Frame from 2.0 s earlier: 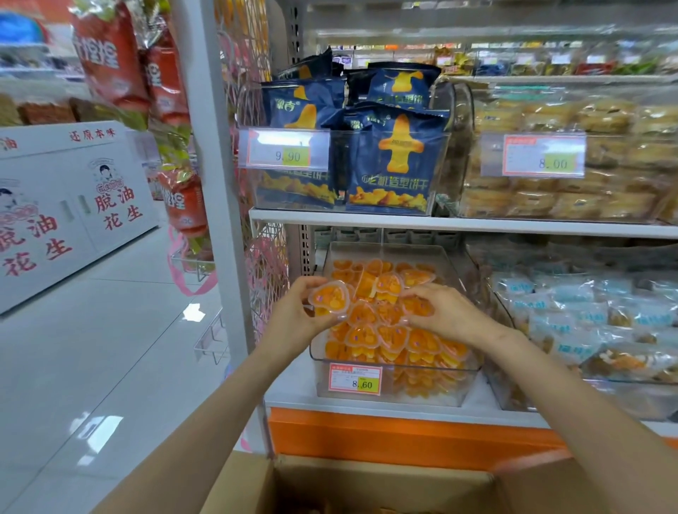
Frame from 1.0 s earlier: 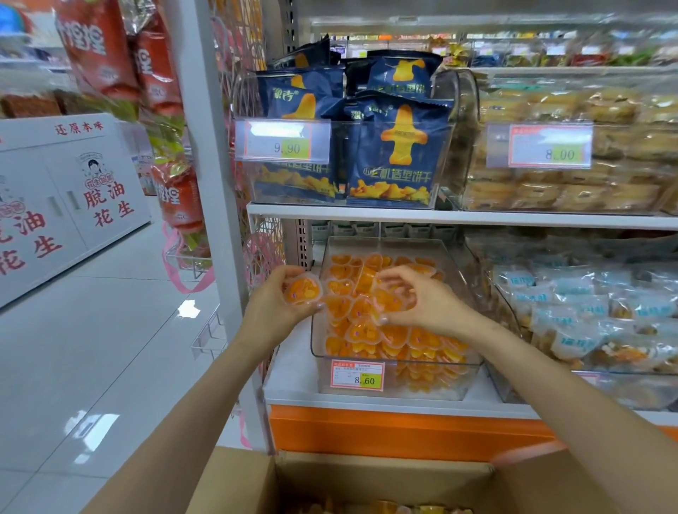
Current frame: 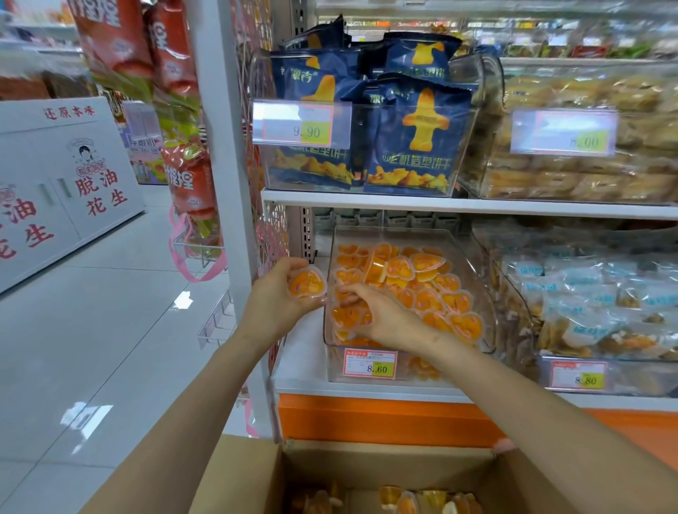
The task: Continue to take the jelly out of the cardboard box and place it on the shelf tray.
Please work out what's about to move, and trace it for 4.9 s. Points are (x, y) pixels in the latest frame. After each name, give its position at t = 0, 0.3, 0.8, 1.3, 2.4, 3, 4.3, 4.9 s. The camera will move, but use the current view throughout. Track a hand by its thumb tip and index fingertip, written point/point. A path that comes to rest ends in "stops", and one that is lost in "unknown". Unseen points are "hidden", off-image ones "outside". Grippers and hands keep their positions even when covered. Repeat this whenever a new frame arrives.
orange heart jelly cup: (306, 282) (313, 284) (322, 290) (346, 294) (371, 288) (351, 232) stops
orange heart jelly cup: (399, 269) (399, 269) (401, 266) (413, 278) hidden hidden hidden hidden
orange heart jelly cup: hidden hidden hidden hidden hidden hidden (406, 233) (443, 296)
left hand: (327, 296)/(307, 257) (336, 296)/(315, 258) (346, 303)/(322, 263) (369, 313)/(351, 265) (371, 280)/(374, 280) (320, 272)/(320, 263) (374, 278)/(373, 245) (393, 288)/(385, 254)
right hand: (345, 335)/(337, 287) (346, 326)/(338, 285) (394, 277)/(395, 250) (400, 291)/(402, 261) (375, 314)/(360, 265) (344, 247)/(348, 222) (401, 228)/(401, 224) (447, 282)/(444, 285)

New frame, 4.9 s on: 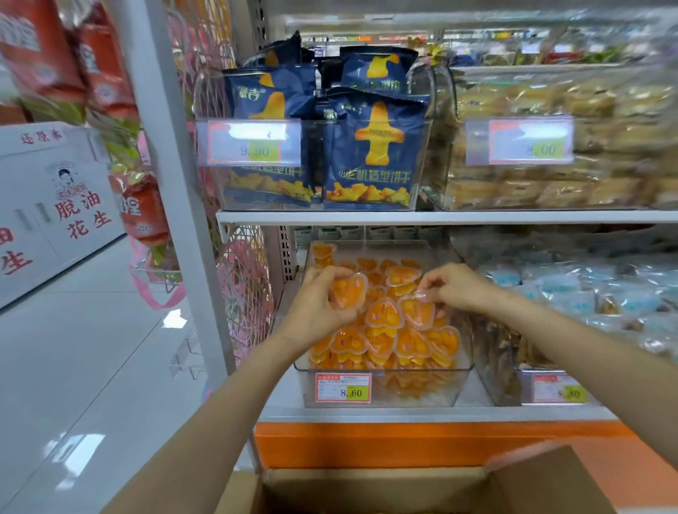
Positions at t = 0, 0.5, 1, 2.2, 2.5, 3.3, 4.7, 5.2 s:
orange heart jelly cup: (349, 291) (341, 293) (321, 293) (341, 285) (379, 240) (367, 247) stops
orange heart jelly cup: (417, 311) (422, 307) (421, 308) (421, 308) (421, 308) (422, 301) (442, 294) (440, 290)
orange heart jelly cup: (383, 314) (383, 314) (375, 290) (344, 251) stops
orange heart jelly cup: (403, 277) (403, 277) (403, 277) (403, 277) (403, 277) (403, 277) (397, 277) (390, 246)
left hand: (363, 307)/(354, 271) (358, 307)/(339, 269) (339, 305)/(319, 269) (352, 298)/(342, 260) (384, 257)/(367, 253) (382, 257)/(368, 238) (395, 295)/(396, 261) (399, 263)/(390, 237)
right hand: (422, 296)/(418, 299) (413, 295)/(411, 286) (363, 309)/(357, 276) (370, 258)/(372, 232) (427, 288)/(421, 272) (409, 307)/(402, 274) (430, 309)/(424, 269) (427, 305)/(421, 263)

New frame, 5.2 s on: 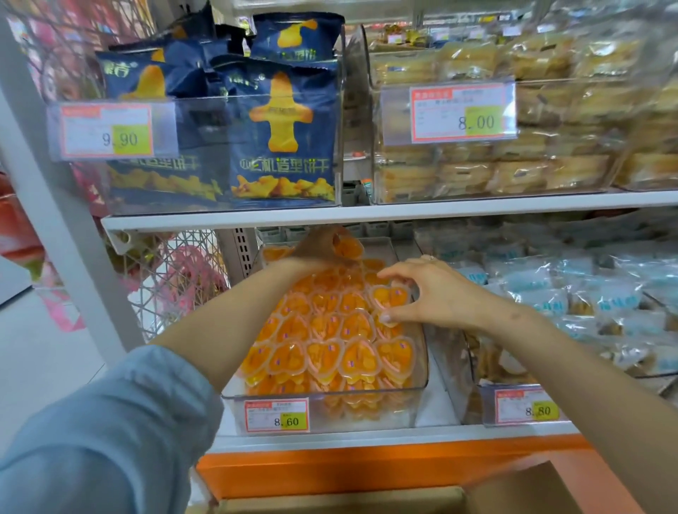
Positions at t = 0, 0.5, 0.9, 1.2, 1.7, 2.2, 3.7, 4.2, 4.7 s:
orange heart jelly cup: (390, 296) (388, 288) (381, 242) (376, 241) (376, 249) (373, 248) (373, 247) hidden hidden
left hand: (355, 264)/(347, 235) (357, 266)/(348, 235) (303, 305)/(303, 277) (298, 316)/(300, 289) (296, 298)/(299, 277) (324, 278)/(320, 262) (326, 266)/(321, 239) unknown
right hand: (372, 315)/(370, 264) (373, 306)/(372, 257) (371, 255)/(373, 239) (374, 254)/(371, 243) (368, 255)/(370, 246) (368, 250)/(371, 241) (370, 252)/(373, 248) (361, 255)/(362, 248) (352, 253)/(347, 245)

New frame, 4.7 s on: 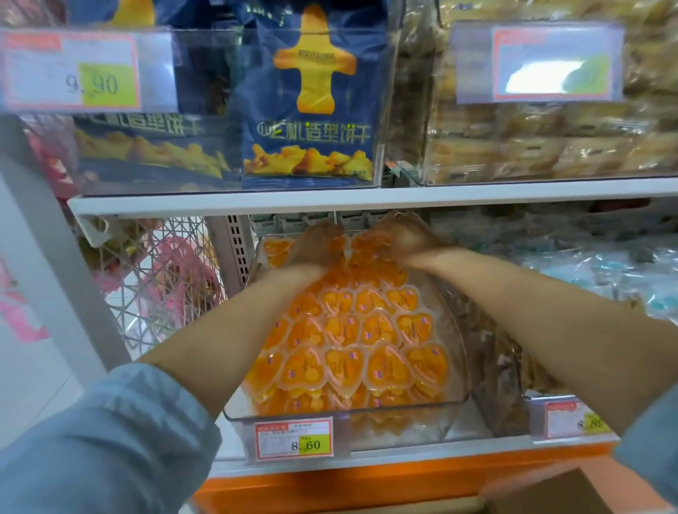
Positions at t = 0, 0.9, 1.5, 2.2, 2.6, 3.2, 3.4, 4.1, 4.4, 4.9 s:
handful of jelly cups: hidden hidden hidden outside outside outside outside (327, 319) (319, 300) (320, 313)
handful of jelly cups: hidden hidden hidden outside outside outside outside (389, 328) (368, 308) (375, 312)
left hand: (343, 247)/(341, 237) (334, 249)/(340, 233) (326, 352)/(336, 324) outside outside outside outside (333, 369)/(326, 334) (329, 338)/(320, 311) (337, 343)/(338, 319)
right hand: (367, 246)/(360, 237) (363, 234)/(366, 236) (402, 322)/(387, 309) outside outside outside outside (392, 373)/(374, 311) (368, 339)/(354, 293) (358, 335)/(348, 302)

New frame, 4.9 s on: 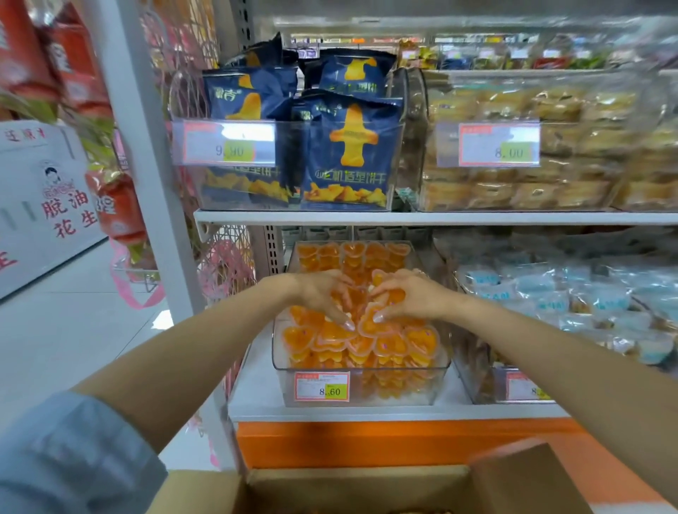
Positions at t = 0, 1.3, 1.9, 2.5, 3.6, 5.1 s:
orange heart jelly cup: hidden (374, 262) (358, 302) (401, 266) (402, 271) (393, 268)
left hand: (354, 322)/(355, 307) (304, 262)/(309, 253) (362, 316)/(355, 294) (342, 293)/(341, 274) (340, 295)/(338, 273) (298, 281)/(294, 263)
right hand: (369, 318)/(363, 295) (367, 275)/(374, 249) (349, 322)/(355, 282) (388, 281)/(406, 244) (389, 285)/(406, 249) (380, 281)/(394, 246)

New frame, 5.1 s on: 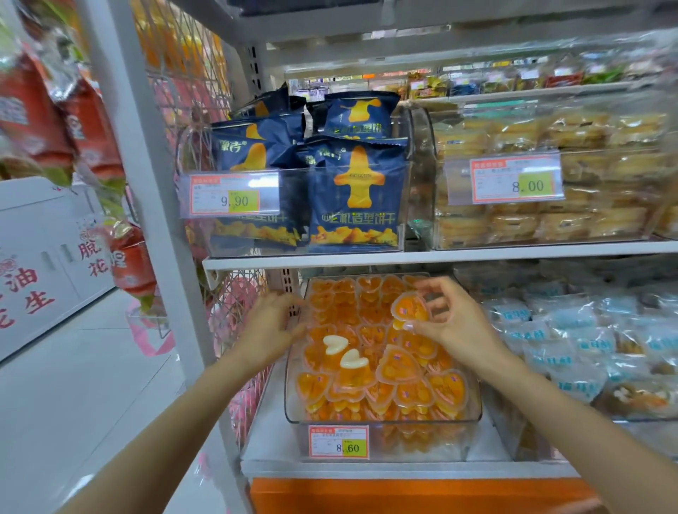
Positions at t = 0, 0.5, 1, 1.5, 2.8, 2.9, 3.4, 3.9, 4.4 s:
orange heart jelly cup: (410, 309) (349, 296) (343, 295) hidden (333, 307) stops
orange and white jelly cup: (335, 349) (335, 349) (335, 349) (331, 343) (334, 355) (334, 354) (362, 326) (389, 294) (371, 297)
left hand: (311, 323)/(307, 303) (308, 370)/(309, 359) (298, 365)/(301, 357) (304, 357)/(307, 351) (349, 380)/(325, 322) (348, 379)/(322, 327) (339, 347)/(328, 316) (311, 343)/(312, 334) (312, 342)/(315, 338)
right hand: (397, 323)/(410, 285) (339, 316)/(348, 283) (340, 313)/(344, 282) (313, 359)/(319, 337) (350, 390)/(337, 334) (348, 392)/(337, 334) (366, 353)/(368, 313) (382, 314)/(385, 283) (367, 317)/(367, 282)

